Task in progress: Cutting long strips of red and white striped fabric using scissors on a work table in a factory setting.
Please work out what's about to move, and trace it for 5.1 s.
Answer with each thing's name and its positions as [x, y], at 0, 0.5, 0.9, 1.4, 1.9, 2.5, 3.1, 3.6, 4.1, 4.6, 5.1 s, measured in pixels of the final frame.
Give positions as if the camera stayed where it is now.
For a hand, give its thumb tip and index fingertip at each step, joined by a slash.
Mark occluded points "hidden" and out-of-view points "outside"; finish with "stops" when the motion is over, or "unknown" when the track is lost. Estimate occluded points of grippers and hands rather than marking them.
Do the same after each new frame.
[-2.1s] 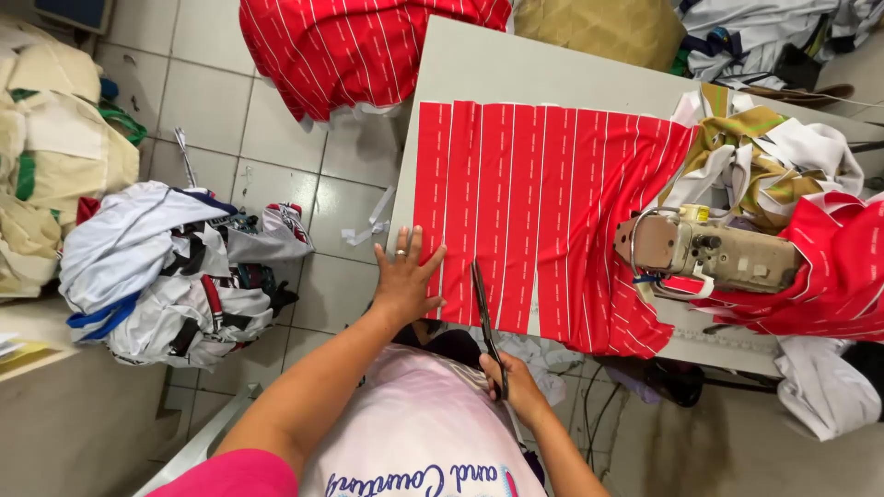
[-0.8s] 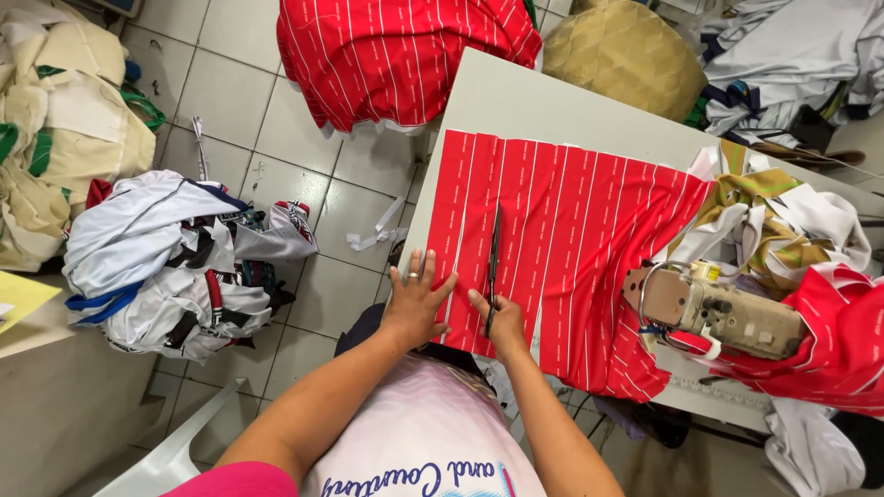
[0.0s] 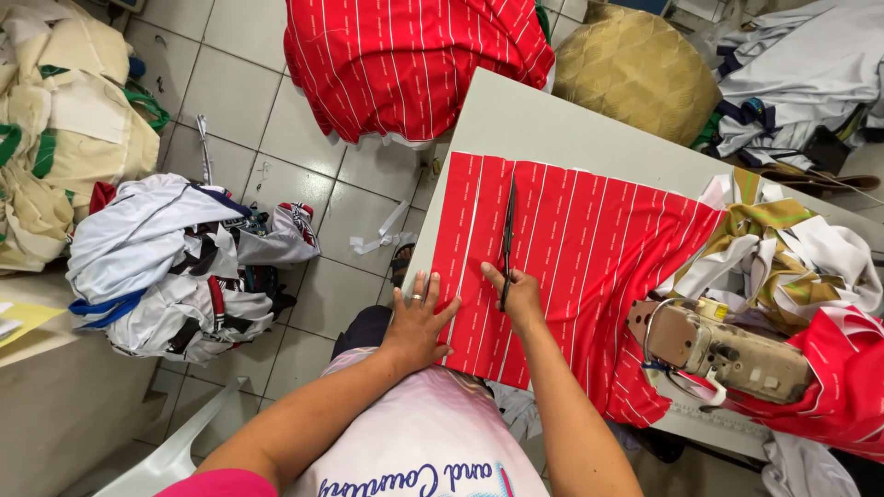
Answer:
black scissors: [507, 246] [512, 223] [529, 347] [512, 378] [507, 362] [523, 322] [529, 280] [535, 257] [544, 232] [563, 238] [545, 406]
red striped fabric sheet: [566, 276] [566, 273] [564, 285] [565, 291] [567, 292] [566, 288] [570, 281] [570, 275] [575, 275] [598, 283] [583, 299]
left hand: [448, 350]/[458, 300] [449, 349]/[458, 300] [476, 352]/[481, 302] [479, 356]/[487, 307] [479, 358]/[489, 308] [481, 356]/[490, 308] [476, 352]/[489, 305] [470, 348]/[486, 304] [471, 351]/[487, 306] [482, 358]/[486, 310] [514, 360]/[515, 303]
right hand: [483, 264]/[499, 286] [485, 238]/[500, 263] [519, 375]/[522, 399] [499, 398]/[502, 416] [485, 387]/[494, 407] [498, 341]/[509, 363] [505, 302]/[517, 322] [509, 272]/[519, 295] [517, 246]/[528, 269] [544, 253]/[546, 279] [539, 434]/[544, 451]

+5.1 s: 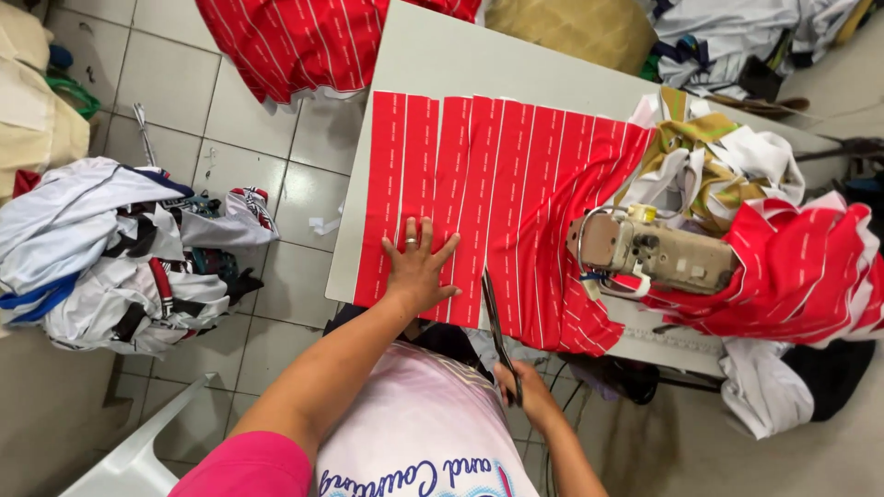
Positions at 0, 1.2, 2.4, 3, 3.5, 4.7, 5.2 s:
black scissors: [499, 338] [497, 228] [512, 146] [542, 329] [624, 392] [592, 419] [543, 403]
red striped fabric sheet: [522, 221] [522, 212] [534, 191] [551, 223] [551, 223] [538, 222] [501, 177]
bunch of red fabric strips: [421, 204] [424, 216] [436, 218] [407, 197] [391, 194] [763, 270] hidden
left hand: [459, 291]/[455, 234] [452, 292]/[458, 239] [446, 285]/[444, 226] [437, 296]/[414, 266] [417, 294]/[414, 294] [523, 256]/[530, 204] [438, 156]/[452, 66]
right hand: [494, 366]/[501, 383] [475, 246]/[489, 268] [488, 162]/[502, 187] [533, 378]/[543, 380] [617, 447]/[623, 445] [583, 445]/[604, 462] [537, 447]/[541, 439]

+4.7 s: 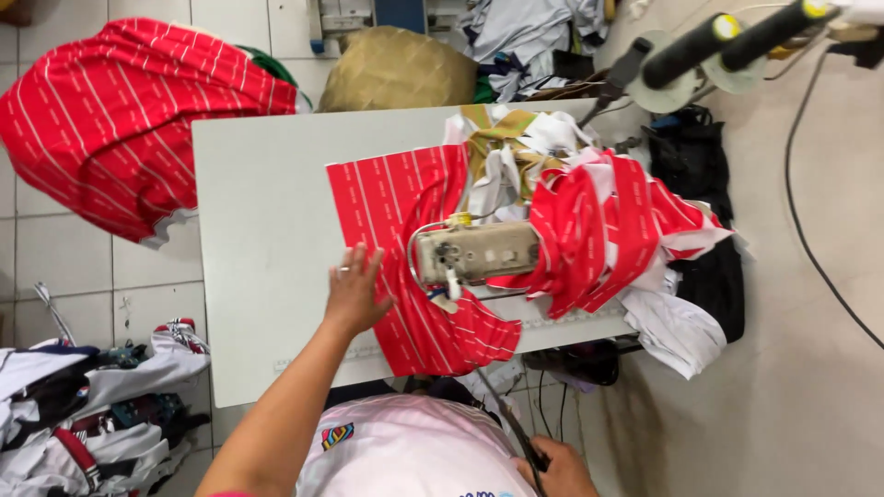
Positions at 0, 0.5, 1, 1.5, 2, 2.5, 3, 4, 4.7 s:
black scissors: [515, 428] [466, 431] [406, 324] [369, 223] [412, 291] [381, 356] [387, 403] [274, 415] [253, 354]
red striped fabric sheet: [398, 262] [349, 236] [293, 215] [295, 202] [306, 236] [324, 238] [313, 240] [303, 241] [305, 236]
left hand: [393, 299]/[380, 250] [280, 240]/[265, 161] [238, 203]/[215, 170] [246, 282]/[241, 283] [211, 328]/[208, 327] [251, 379]/[243, 351] [239, 404]/[223, 358] [203, 440]/[227, 389] [196, 435]/[225, 386]
right hand: [513, 458]/[537, 467] [469, 479]/[472, 469] [408, 371]/[418, 351] [358, 256]/[371, 250] [428, 350]/[426, 326] [374, 391]/[392, 402] [381, 418]/[372, 442] [251, 452]/[272, 467] [227, 381]/[250, 399]

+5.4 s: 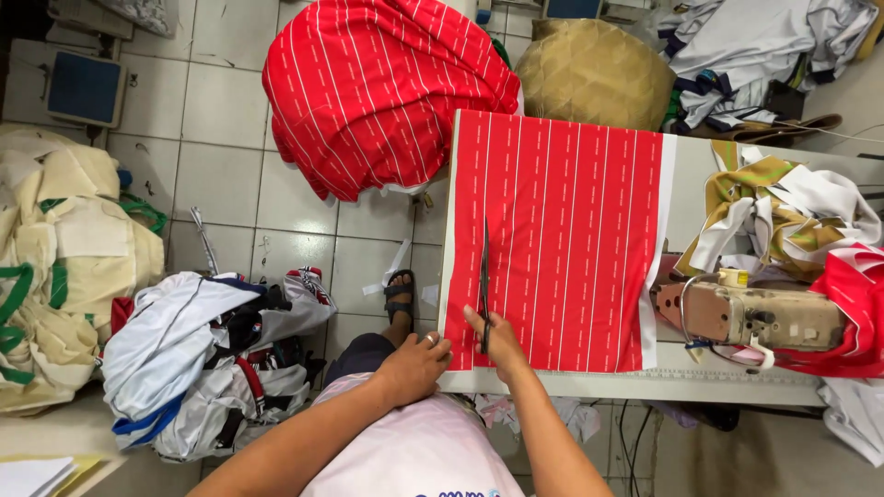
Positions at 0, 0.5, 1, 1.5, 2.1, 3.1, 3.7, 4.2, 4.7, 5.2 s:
black scissors: [485, 286] [486, 246] [486, 223] [525, 416] [499, 399] [512, 331] [517, 272] [518, 247] [521, 226] [547, 426]
left hand: [436, 386]/[446, 358] [434, 368]/[445, 355] [432, 362]/[443, 359] [460, 394]/[475, 359] [463, 405]/[481, 364] [462, 399]/[480, 366] [462, 372]/[474, 364] [466, 360]/[474, 360] [461, 364]/[475, 360] [488, 401]/[509, 362]
right hand: [464, 308]/[476, 329] [466, 269]/[481, 285] [466, 243]/[482, 260] [525, 451]/[538, 473] [479, 429]/[489, 443] [491, 353]/[502, 374] [495, 293]/[507, 313] [498, 269]/[511, 289] [500, 247]/[514, 267] [548, 460]/[556, 477]

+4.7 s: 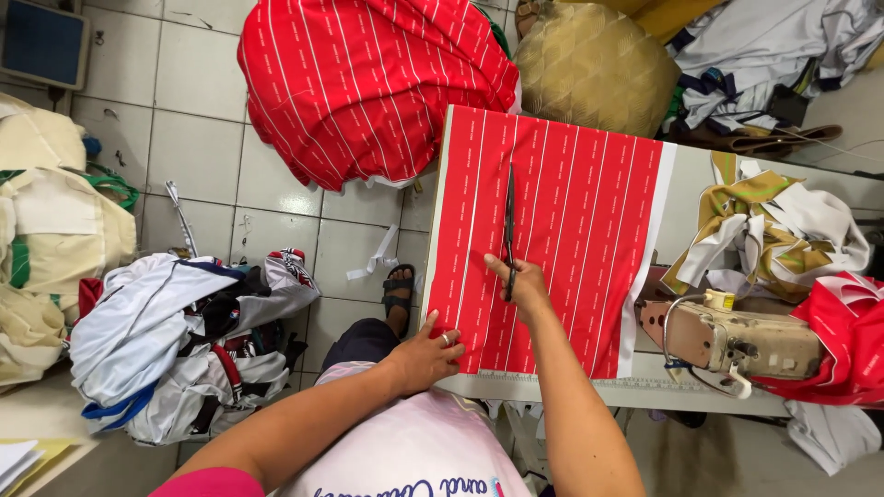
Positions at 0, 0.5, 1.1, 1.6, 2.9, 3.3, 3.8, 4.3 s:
black scissors: [510, 235] [523, 435] [504, 403] [510, 382] [529, 294] [535, 269] [541, 237] [551, 308]
red striped fabric sheet: [546, 244] [540, 257] [544, 265] [543, 266] [543, 248] stops
left hand: [441, 370]/[455, 366] [466, 409]/[489, 371] [473, 418]/[492, 375] [471, 419]/[493, 377] [466, 398]/[487, 370] [465, 394]/[485, 370] [466, 385]/[485, 369] [469, 395]/[485, 373]
right hand: [486, 256]/[500, 277] [522, 469]/[528, 485] [482, 434]/[491, 445] [483, 409]/[495, 425] [506, 317]/[518, 334] [512, 290]/[523, 307] [519, 255]/[528, 279] [544, 332]/[546, 353]

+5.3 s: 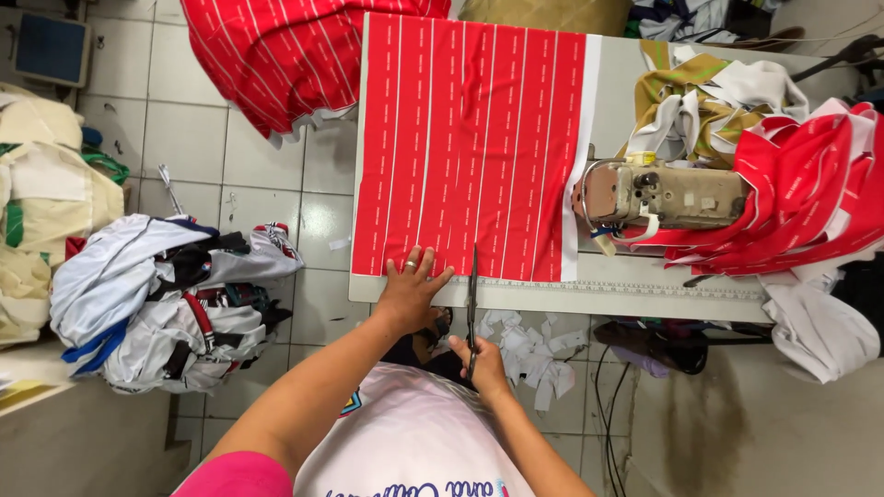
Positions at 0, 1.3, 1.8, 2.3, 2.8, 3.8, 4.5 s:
black scissors: [471, 311] [483, 219] [487, 173] [492, 140] [493, 113] [551, 276] [523, 332]
red striped fabric sheet: [472, 152] [470, 145] [472, 141] [470, 139] [475, 141] [496, 160] [491, 184]
left hand: [435, 312]/[451, 270] [434, 301]/[451, 270] [428, 289]/[448, 268] [431, 270]/[447, 266] [429, 276]/[449, 264] [440, 278]/[444, 269] [428, 345]/[426, 325]
right hand: [450, 338]/[463, 357] [457, 241]/[473, 262] [463, 192]/[475, 220] [470, 158]/[482, 185] [475, 131]/[486, 156] [575, 322]/[574, 303] [518, 364]/[528, 357]

